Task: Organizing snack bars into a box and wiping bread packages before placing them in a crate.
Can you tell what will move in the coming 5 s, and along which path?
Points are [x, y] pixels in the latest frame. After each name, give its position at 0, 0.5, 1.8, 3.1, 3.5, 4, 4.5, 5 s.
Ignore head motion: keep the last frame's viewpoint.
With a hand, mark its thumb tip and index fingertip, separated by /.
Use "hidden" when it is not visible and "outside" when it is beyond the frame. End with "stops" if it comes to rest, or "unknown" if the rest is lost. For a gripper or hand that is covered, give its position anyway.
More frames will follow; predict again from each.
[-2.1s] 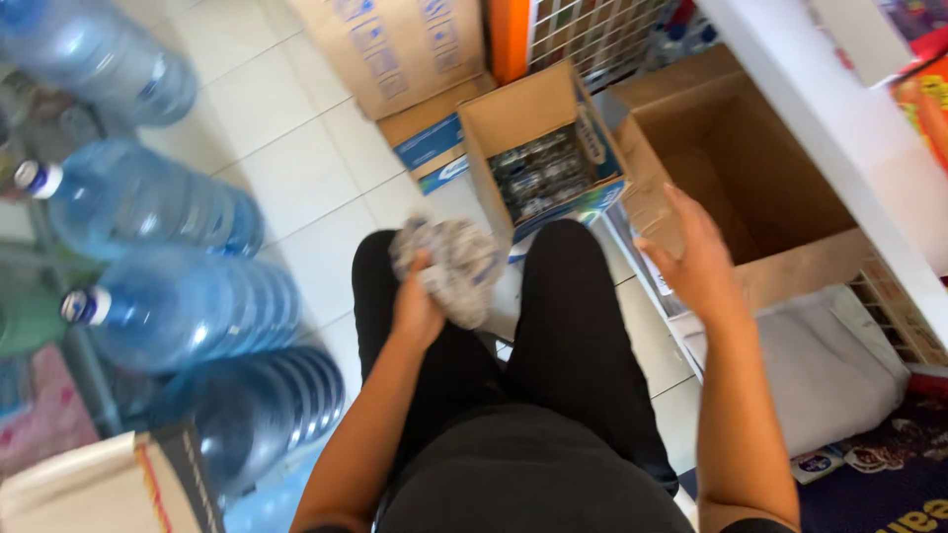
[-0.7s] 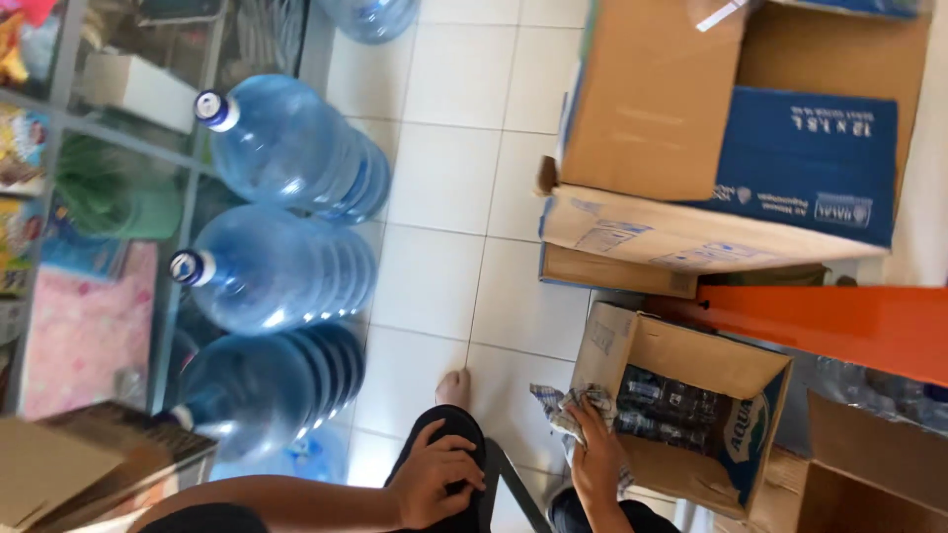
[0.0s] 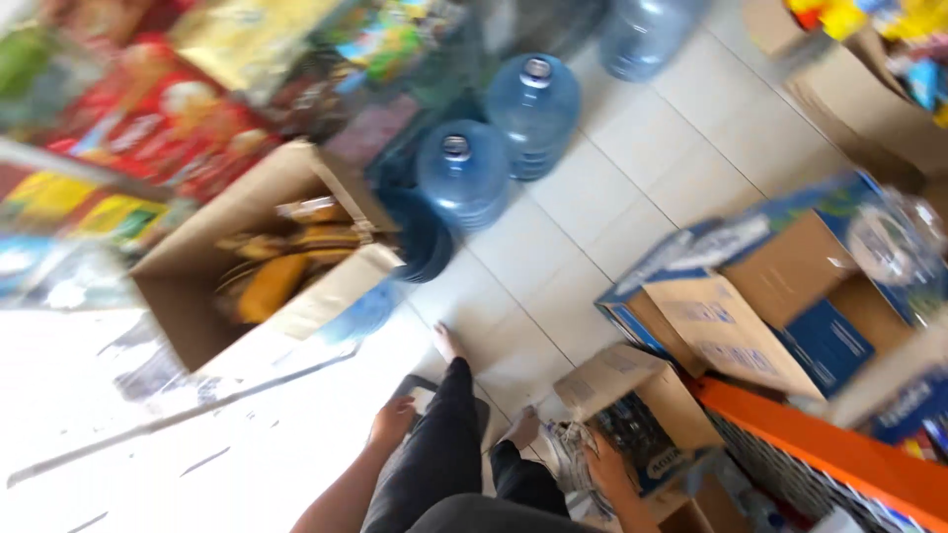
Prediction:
blue and white checkered cloth: [572, 456] [486, 309] [216, 236] [195, 211] [232, 175] [165, 247] [136, 129] [260, 159]
orange-edged bread package with red lettering: [273, 284] [273, 284] [275, 282] [260, 256] [229, 231] [75, 303] outside outside
left hand: [416, 407]/[414, 398] [369, 386]/[367, 379] [277, 290]/[282, 264] [283, 268]/[260, 245] [231, 250]/[193, 242] [93, 321]/[34, 346] outside outside
right hand: [584, 440]/[589, 423] [488, 299]/[498, 277] [246, 247]/[209, 224] [221, 215]/[188, 204] [265, 189]/[267, 213] [181, 315]/[164, 282] [147, 161]/[138, 121] [253, 178]/[264, 148]

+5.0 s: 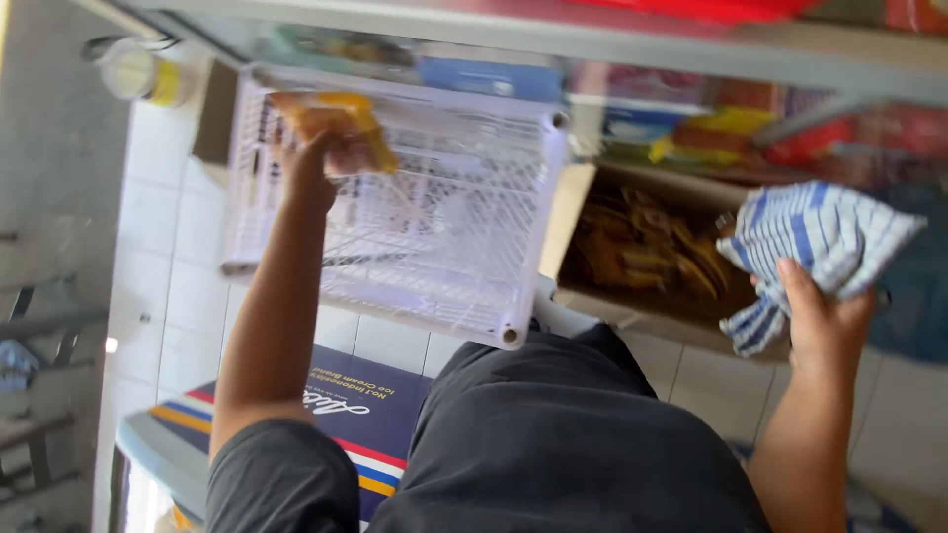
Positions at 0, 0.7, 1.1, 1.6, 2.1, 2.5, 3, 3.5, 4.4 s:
blue and white checkered cloth: [812, 249] [635, 278] [653, 292] [814, 334] [702, 288] [742, 209] [683, 340] [698, 245] [688, 271]
bread package with round red label: hidden hidden [609, 241] [714, 297] [708, 239] [709, 276] [658, 221] [664, 325] [589, 316]
left hand: [336, 136]/[294, 121] [328, 195]/[291, 177] [483, 323]/[462, 273] [718, 305]/[724, 217] [681, 272]/[668, 224] [661, 261]/[661, 226] [640, 265]/[652, 236] [661, 308]/[671, 258] [551, 359]/[486, 271]
right hand: [789, 262]/[818, 237] [625, 259]/[640, 249] [624, 275]/[638, 257] [784, 323]/[771, 295] [688, 307]/[689, 275] [767, 240]/[731, 228] [693, 368]/[703, 349] [705, 297]/[693, 262] [639, 339]/[633, 267]

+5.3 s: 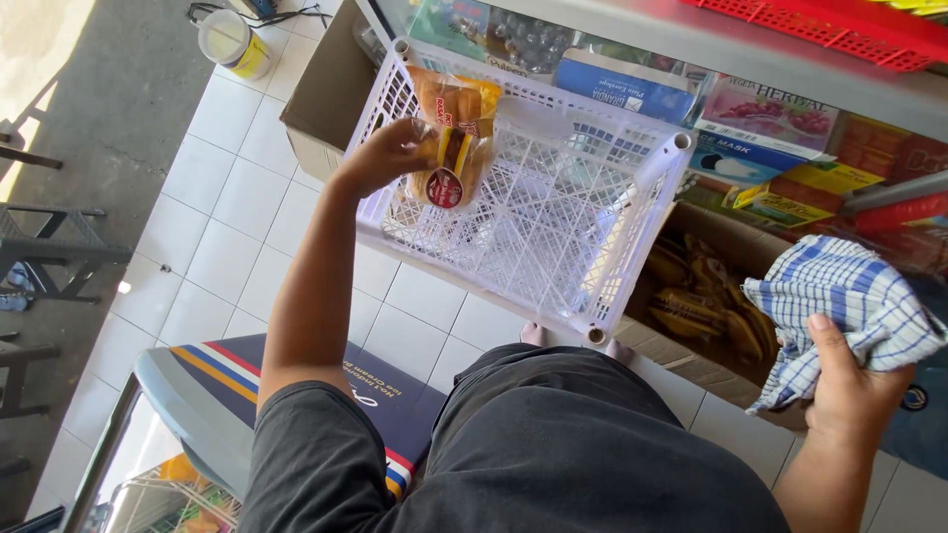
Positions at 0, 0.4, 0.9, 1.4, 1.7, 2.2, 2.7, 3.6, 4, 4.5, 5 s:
blue and white checkered cloth: [837, 308] [829, 292] [921, 357] [788, 360] [792, 356] outside outside [888, 357] outside [718, 311] [647, 293]
bread package with round red label: hidden hidden [764, 319] [764, 319] [753, 311] [876, 426] [802, 339] [830, 327] [866, 300] [716, 278] [587, 259]
left hand: [433, 165]/[433, 138] [430, 173]/[410, 108] [464, 191]/[438, 100] [638, 295]/[650, 228] [663, 316]/[669, 263] [885, 377]/[883, 297] [786, 300]/[800, 279] [780, 277]/[812, 250] [794, 324]/[745, 239] [664, 302]/[672, 257] [561, 252]/[549, 208]
right hand: [815, 324]/[840, 313] [808, 310]/[833, 296] [919, 365]/[922, 365] [733, 304]/[741, 292] [737, 330]/[733, 329] outside [918, 392]/outside [889, 367]/[883, 326] [899, 376]/outside [700, 366]/[696, 320] [601, 404]/[640, 282]

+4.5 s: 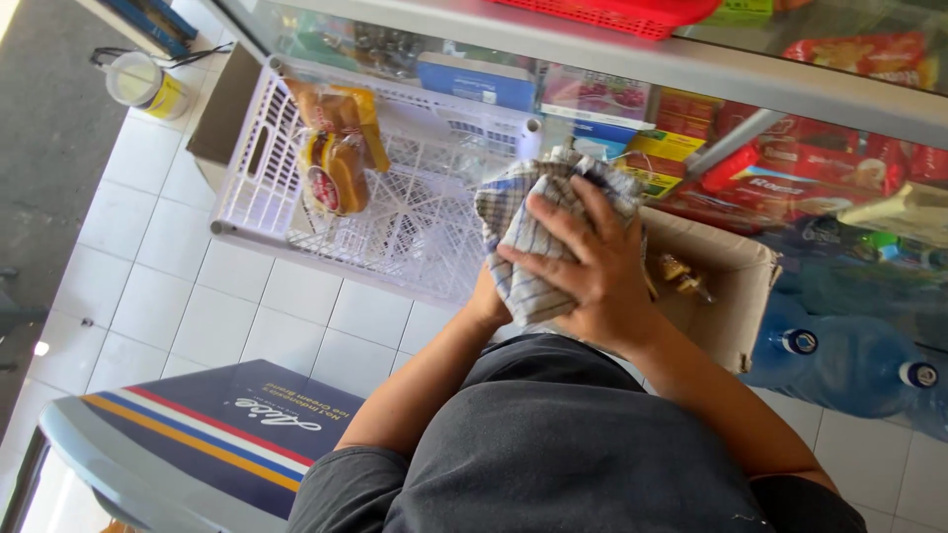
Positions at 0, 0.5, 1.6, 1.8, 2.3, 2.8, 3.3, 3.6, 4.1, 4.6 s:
blue and white checkered cloth: [541, 234] [473, 223] [717, 236] [760, 271] [739, 296] [704, 290] [762, 317] [671, 254] [592, 241] [669, 271]
bread package with round red label: [551, 214] [441, 212] [408, 149] stops
bread package with round red label: [681, 275] [681, 275] [681, 275] [681, 275] [681, 275] [687, 263] [685, 301] [611, 252] [597, 179] [592, 245]
left hand: [528, 249]/[536, 212] [412, 206]/[409, 173] [397, 142]/[399, 118] [398, 132]/[401, 118] [377, 178]/[357, 179] [440, 203]/[440, 178] [683, 289]/[703, 265] [616, 232]/[629, 195] [528, 210]/[558, 194] [533, 201]/[529, 167]
right hand: [539, 289]/[519, 243] [453, 334]/[463, 213] [716, 245]/[730, 231] [767, 273]/[787, 259] [726, 288]/[750, 296] [699, 293]/[707, 282] [750, 331]/[744, 295] [658, 280]/[671, 237] [567, 286]/[569, 239] [625, 276]/[633, 235]

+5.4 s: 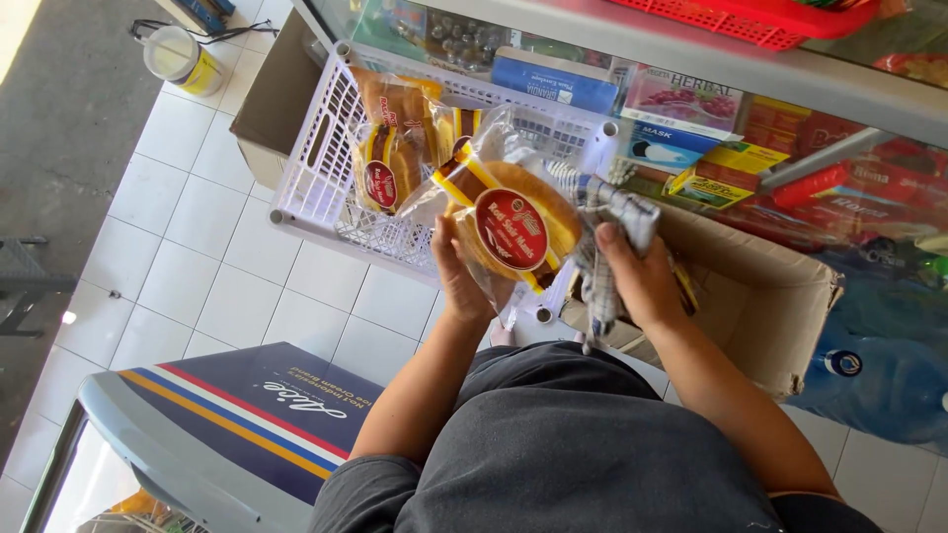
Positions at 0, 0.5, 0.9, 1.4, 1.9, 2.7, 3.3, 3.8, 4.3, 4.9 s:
blue and white checkered cloth: [615, 237] [604, 243] [774, 213] [902, 317] [731, 310] [820, 328] [740, 256] [700, 228] [683, 270] [618, 249]
bread package with round red label: [508, 222] [521, 232] [450, 182] [472, 190] [458, 190] stops
yellow and green snack packet: hidden hidden hidden [694, 240] [672, 246] [749, 302] [686, 264] [627, 228] [609, 293] [571, 263]
left hand: [440, 223]/[497, 189] [465, 222]/[477, 193] [421, 168]/[429, 155] [452, 170]/[456, 161] [449, 181]/[455, 137] [729, 300]/[739, 223] [663, 258]/[678, 244] [577, 223]/[604, 184] [618, 330]/[617, 203] [542, 247]/[522, 173]
right hand: [598, 242]/[592, 211] [564, 260]/[584, 211] [754, 221]/[775, 203] [884, 315]/[907, 307] [674, 271]/[687, 262] [804, 300]/[804, 289] [690, 299]/[705, 254] [650, 281]/[694, 236] [650, 284]/[651, 243] [584, 264]/[579, 231]

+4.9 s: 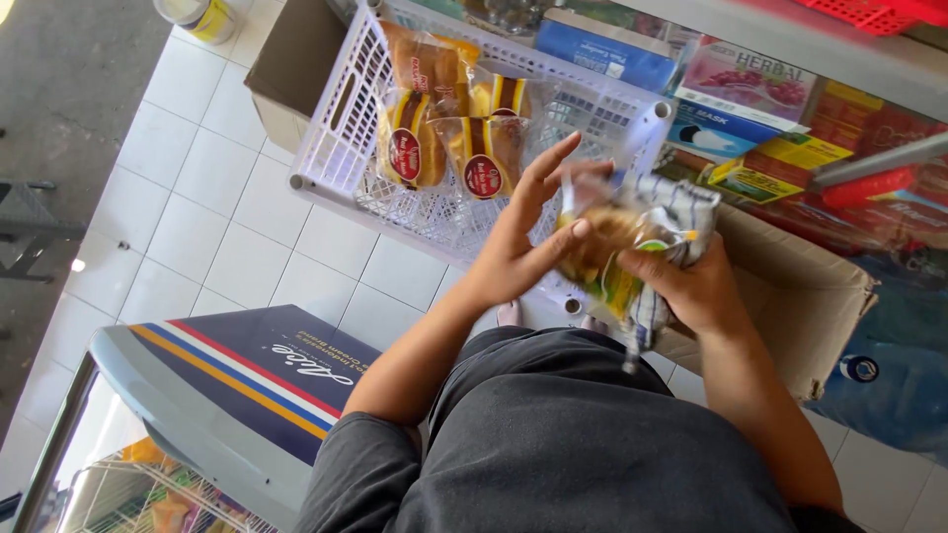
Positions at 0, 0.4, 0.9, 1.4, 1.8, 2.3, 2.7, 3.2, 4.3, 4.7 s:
blue and white checkered cloth: [670, 237] [719, 206] [940, 310] [702, 329] [674, 331] [801, 368] [792, 315] [837, 230] [845, 256] [707, 238]
yellow and green snack packet: [615, 249] [416, 158] [381, 195] stops
bread package with round red label: [668, 285] [668, 285] [668, 285] [668, 285] [663, 291] [902, 323] [760, 256] [767, 303] [732, 251] [627, 234]
left hand: [588, 230]/[575, 146] [409, 158]/[388, 101] [367, 162]/[375, 146] [426, 191]/[427, 173] [544, 264]/[551, 243] [768, 370]/[868, 300] [697, 255]/[718, 248] [704, 261]/[732, 268] [635, 217]/[654, 183] [532, 201]/[553, 161]
right hand: [631, 252]/[626, 214] [708, 219]/[728, 193] [947, 298]/outside [696, 313]/[709, 308] [659, 309]/[669, 300] [807, 343]/[804, 323] [790, 370]/[806, 323] [799, 266]/[808, 227] [798, 297]/[818, 277] [619, 317]/[643, 273]

